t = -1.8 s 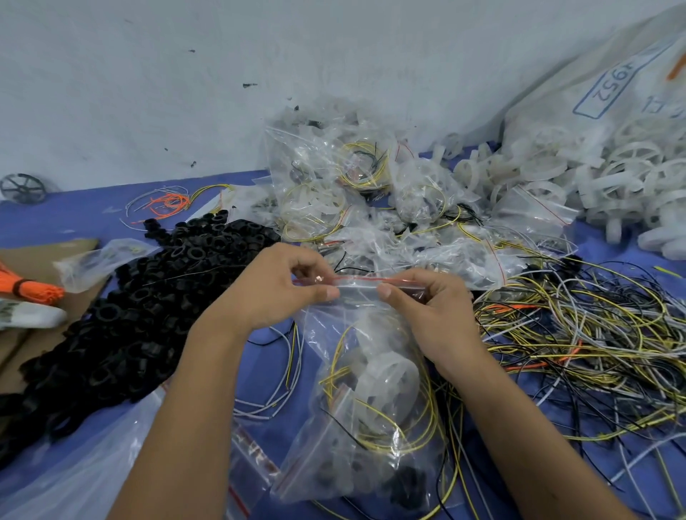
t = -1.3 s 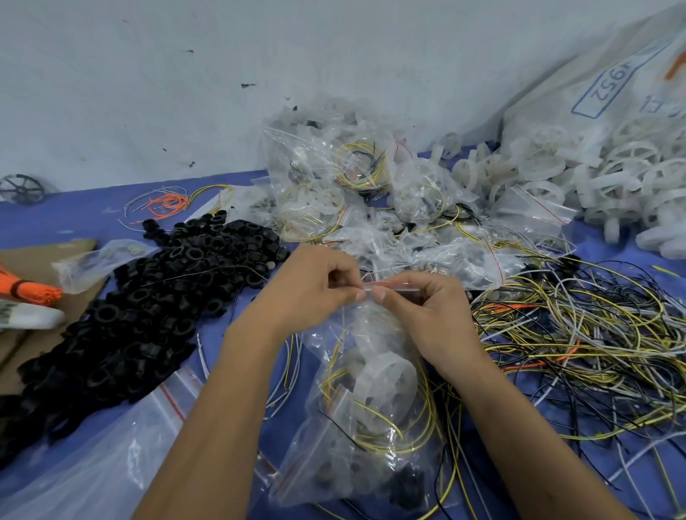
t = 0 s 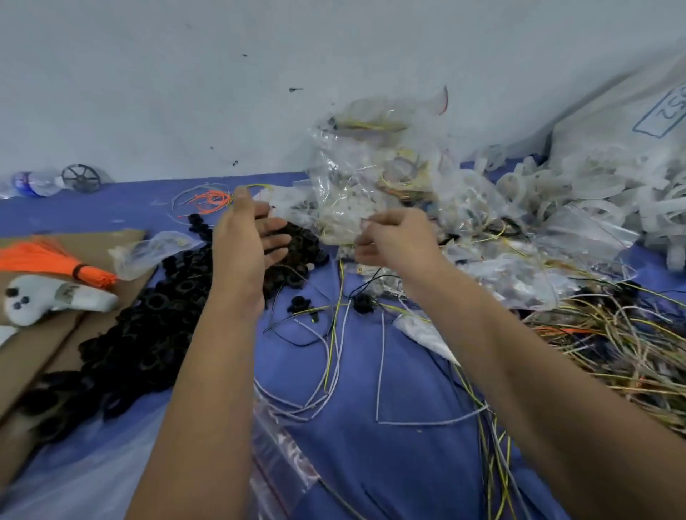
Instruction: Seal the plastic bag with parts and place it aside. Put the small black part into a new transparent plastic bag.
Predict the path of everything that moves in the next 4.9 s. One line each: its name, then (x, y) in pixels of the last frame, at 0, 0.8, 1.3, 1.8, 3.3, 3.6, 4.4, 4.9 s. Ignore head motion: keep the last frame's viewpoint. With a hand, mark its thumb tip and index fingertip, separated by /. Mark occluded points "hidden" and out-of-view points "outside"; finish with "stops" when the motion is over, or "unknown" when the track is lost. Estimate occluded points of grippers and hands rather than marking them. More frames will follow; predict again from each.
transparent zip bag with red seal line: (134, 472) (271, 391) (286, 421) (280, 435) (278, 377) (280, 376) (263, 361) (269, 362)
small black plastic ring: (363, 303) (363, 303) (363, 303) (363, 303) hidden hidden (361, 309) (379, 294)
left hand: (240, 192)/(272, 209) (300, 195)/(319, 223) (359, 317)/(355, 299) (359, 291)/(349, 311) (357, 322)/(342, 327) (347, 340)/(336, 338) (312, 322)/(307, 315) (322, 316)/(318, 311)
right hand: (367, 234)/(364, 236) (364, 335)/(372, 350) (371, 333)/(390, 349) (329, 389)/(361, 386) (349, 369)/(345, 340) (360, 364)/(347, 340) (370, 317)/(356, 312) (372, 293)/(379, 276)

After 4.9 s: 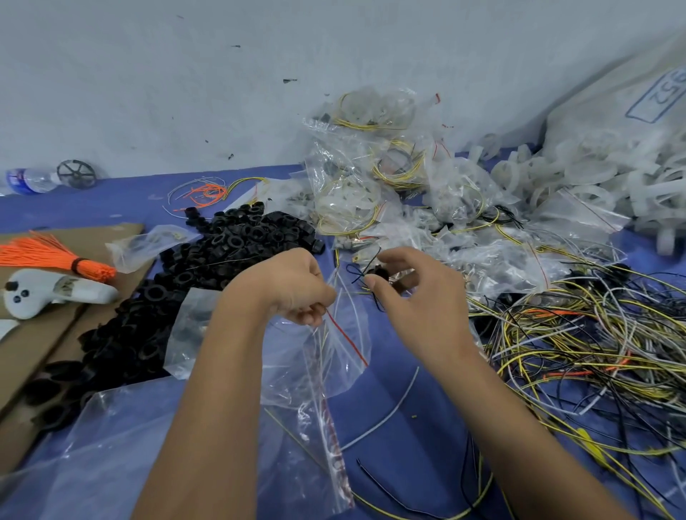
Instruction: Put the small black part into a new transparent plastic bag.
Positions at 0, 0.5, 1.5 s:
transparent zip bag with red seal line: (270, 343) (263, 343) (254, 328)
small black plastic ring: (377, 277) (412, 257) (354, 270)
right hand: (370, 276)/(377, 259) (397, 260)/(405, 241) (362, 268)/(355, 262)

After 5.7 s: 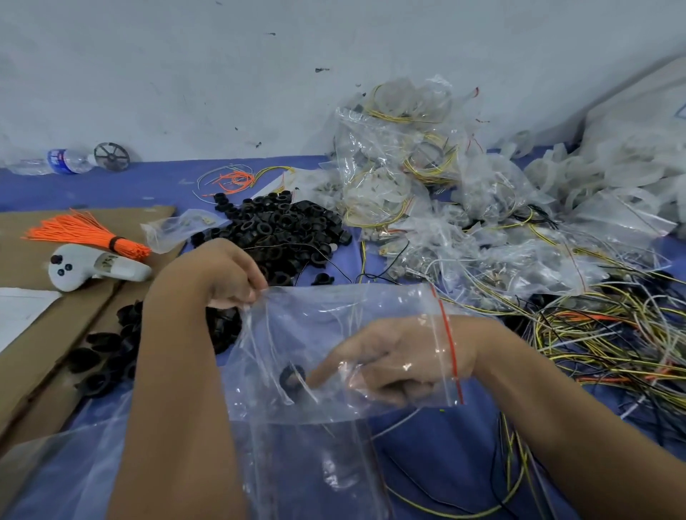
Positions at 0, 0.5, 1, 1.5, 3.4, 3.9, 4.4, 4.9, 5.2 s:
transparent zip bag with red seal line: (345, 352) (356, 323) (334, 343) (336, 341) (405, 351) (402, 358) (398, 353) (402, 345) (402, 345)
small black plastic ring: (293, 378) (305, 359) (305, 359) hidden hidden (311, 375) (304, 385) stops
small clear packet of metal parts: hidden (433, 239) (437, 239) (484, 166) hidden hidden (324, 341) (340, 343) (340, 343)
left hand: (245, 297)/(260, 295) (335, 230)/(339, 231) (425, 293)/(389, 317) (382, 296)/(383, 313) (494, 303)/(496, 323) (377, 274)/(376, 278) (330, 301)/(338, 304) (491, 273)/(473, 295) (521, 330)/(509, 328)
right hand: (384, 429)/(412, 441) (432, 240)/(423, 233) (428, 259)/(438, 256) (503, 178)/(489, 183) unknown

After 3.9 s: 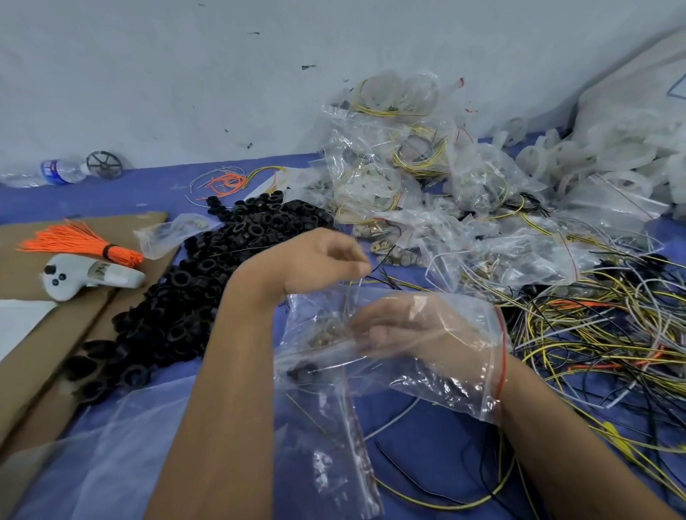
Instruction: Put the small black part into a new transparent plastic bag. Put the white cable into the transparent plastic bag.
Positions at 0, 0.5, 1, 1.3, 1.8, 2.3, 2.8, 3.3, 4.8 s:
transparent zip bag with red seal line: (388, 352) (382, 347) (371, 337) stops
left hand: (365, 269)/(366, 273) (322, 298)/(330, 301) (480, 263)/(462, 286) (513, 319)/(500, 317) (460, 304)/(474, 300) (509, 298)/(506, 285) (578, 341)/(558, 336) (563, 313)/(548, 282) outside/(678, 307)

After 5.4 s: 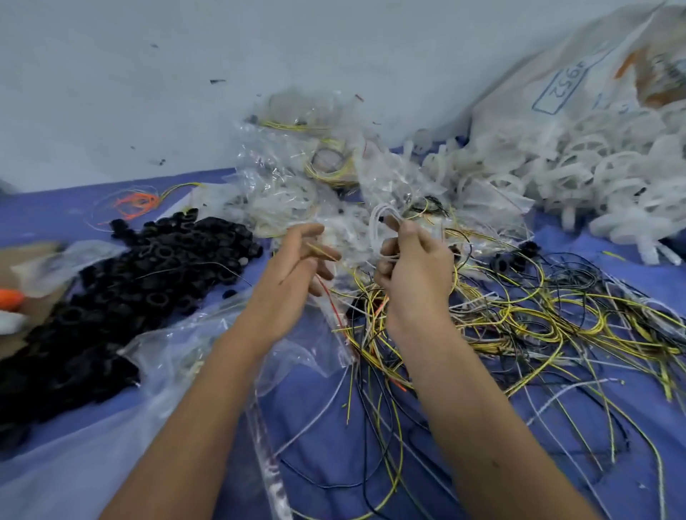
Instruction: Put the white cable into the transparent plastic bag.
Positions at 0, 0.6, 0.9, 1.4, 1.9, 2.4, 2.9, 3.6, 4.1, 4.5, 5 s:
transparent zip bag with red seal line: (241, 354) (242, 357) (244, 359) (251, 356) (250, 347) (248, 347) (256, 352) (261, 360) (266, 359) (287, 357) (264, 342)
small black plastic ring: (224, 407) (224, 407) (223, 406) (222, 408) (228, 402) (232, 398) (226, 404) (224, 408) (222, 409) (216, 409) (208, 408)
small clear packet of metal parts: (197, 367) (200, 369) (201, 370) (203, 372) (211, 364) (207, 367) (205, 367) hidden hidden hidden (215, 362)
coiled white cable: (386, 231) (371, 267) (353, 279) (349, 293) (409, 270) (362, 284) (364, 261) (341, 290) (306, 337) (277, 354) (254, 358)
left hand: (310, 263)/(324, 235) (305, 307)/(327, 307) (297, 308)/(304, 300) (292, 294)/(302, 289) (274, 302)/(279, 297) (256, 317)/(263, 310) (297, 309)/(302, 301) (317, 309)/(321, 302) (323, 313)/(326, 304) (364, 321)/(369, 312) (245, 203)/(256, 226)
right hand: (407, 225)/(380, 235) (390, 253)/(384, 263) (365, 259)/(363, 263) (349, 282)/(348, 287) (424, 248)/(422, 249) (371, 269)/(361, 274) (375, 247)/(375, 250) (348, 275)/(349, 271) (320, 316)/(321, 315) (312, 347)/(305, 322) (319, 276)/(273, 315)

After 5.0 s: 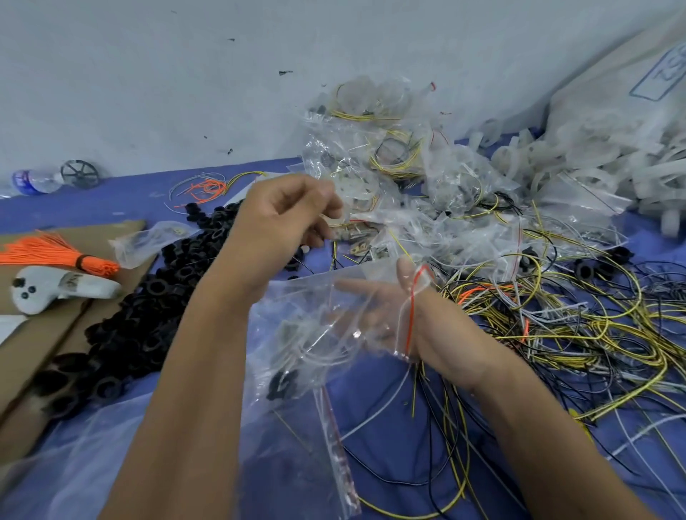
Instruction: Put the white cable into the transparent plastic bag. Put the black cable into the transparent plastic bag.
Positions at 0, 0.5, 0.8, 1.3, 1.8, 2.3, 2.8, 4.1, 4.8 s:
transparent zip bag with red seal line: (332, 327) (355, 329) (363, 334) (349, 327) (349, 327) (349, 327) (349, 327) (352, 346) (350, 338)
small black plastic ring: (282, 384) (302, 383) (303, 383) (305, 382) (306, 381) hidden hidden (301, 390) (302, 388)
small clear packet of metal parts: (287, 341) hidden hidden hidden hidden hidden hidden (303, 350) (309, 344)
coiled white cable: (325, 341) (344, 355) (349, 354) (346, 349) (343, 344) (343, 344) (343, 344) (347, 350) (336, 344)
coiled black cable: hidden hidden hidden (680, 284) (680, 284) (663, 284) outside (465, 247) (433, 272)
left hand: (325, 188)/(335, 211) (371, 230)/(377, 274) (367, 251)/(364, 293) (492, 225)/(471, 258) outside outside outside/(669, 318) (390, 294)/(403, 294) (386, 293)/(396, 286)
right hand: (396, 265)/(342, 301) (417, 262)/(393, 311) (394, 308)/(384, 295) (512, 228)/(518, 251) outside (680, 281)/outside outside (493, 236)/(501, 237) (453, 255)/(457, 254)

